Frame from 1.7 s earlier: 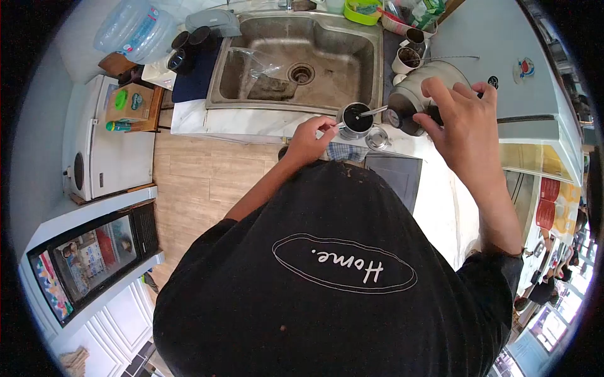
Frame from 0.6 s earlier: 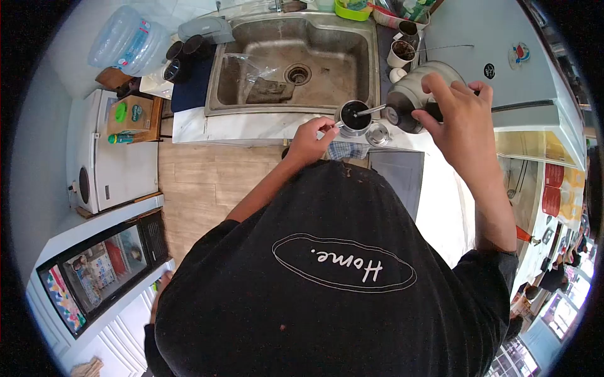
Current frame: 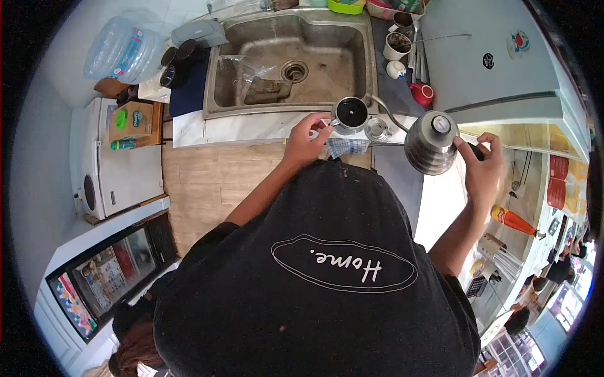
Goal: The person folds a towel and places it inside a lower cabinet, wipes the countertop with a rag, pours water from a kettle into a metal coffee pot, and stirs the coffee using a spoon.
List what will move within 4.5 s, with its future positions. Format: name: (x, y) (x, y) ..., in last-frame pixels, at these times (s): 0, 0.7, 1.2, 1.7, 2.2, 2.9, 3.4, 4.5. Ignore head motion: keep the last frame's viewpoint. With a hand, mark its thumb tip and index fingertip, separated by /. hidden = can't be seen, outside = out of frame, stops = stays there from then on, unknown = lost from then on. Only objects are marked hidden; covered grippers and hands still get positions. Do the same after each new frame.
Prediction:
steel gooseneck kettle: (432, 143) (402, 98) (397, 96) stops
long metal bar spoon: (432, 39) (432, 39) (432, 39) (432, 39) (432, 40) (450, 50) (455, 141) (383, 127)
left hand: (330, 128)/(328, 117) (328, 128)/(325, 116) (326, 122)/(324, 112) (325, 122)/(324, 111) (327, 125)/(324, 116) (328, 129)/(323, 117) (334, 126)/(330, 125) (338, 123)/(332, 131)
right hand: (459, 139)/(477, 141) (425, 106)/(436, 113) (417, 109)/(427, 112) (430, 95)/(441, 97) (424, 37)/(433, 44) (443, 46)/(439, 45) (431, 120)/(425, 118) (371, 121)/(372, 118)

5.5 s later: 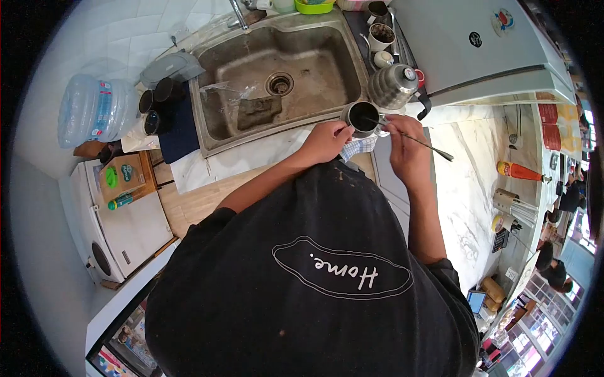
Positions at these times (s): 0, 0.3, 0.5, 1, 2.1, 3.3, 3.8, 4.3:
long metal bar spoon: (406, 136) (414, 134) (408, 132) (413, 122) (413, 120) (419, 141) (426, 146) (418, 116)
right hand: (391, 129)/(389, 126) (401, 128)/(398, 126) (391, 125)/(389, 122) (398, 117)/(395, 117) (399, 118)/(397, 118) (407, 134)/(405, 130) (418, 136)/(411, 133) (427, 104)/(416, 113)

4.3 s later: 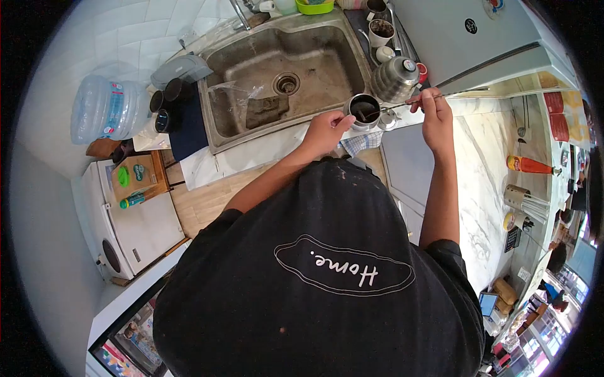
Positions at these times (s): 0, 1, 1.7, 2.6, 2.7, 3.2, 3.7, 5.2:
long metal bar spoon: (415, 102) (420, 127) (418, 129) (431, 140) (429, 140) (425, 142) (423, 142) (393, 151)
round metal coffee filter press: (363, 109) (364, 107) (368, 103) (393, 115) (391, 116) stops
left hand: (353, 120)/(345, 126) (350, 121)/(346, 126) (347, 123)/(345, 121) (340, 125)/(335, 116) (340, 127)/(335, 119) (338, 135)/(334, 126) (324, 128)/(317, 120) (351, 120)/(345, 126)
right hand: (425, 91)/(415, 101) (432, 126)/(422, 125) (434, 130)/(424, 129) (443, 141)/(435, 138) (438, 139)/(430, 136) (433, 141)/(425, 140) (432, 142)/(424, 142) (386, 142)/(387, 140)

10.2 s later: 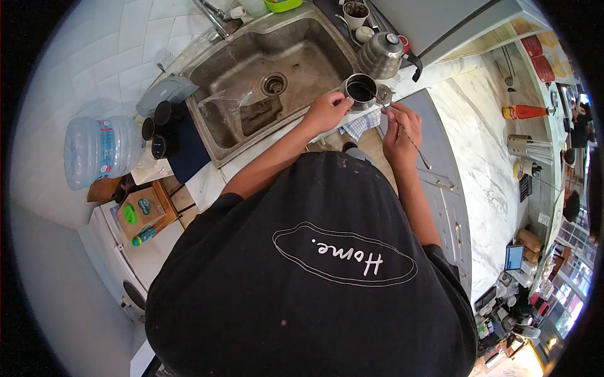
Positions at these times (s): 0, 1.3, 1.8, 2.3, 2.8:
long metal bar spoon: (397, 126) (395, 125) (407, 116) (416, 93) (417, 75)
right hand: (387, 114)/(387, 112) (386, 115)/(386, 113) (399, 106)/(396, 107) (410, 88)/(406, 89) (414, 69)/(406, 75)

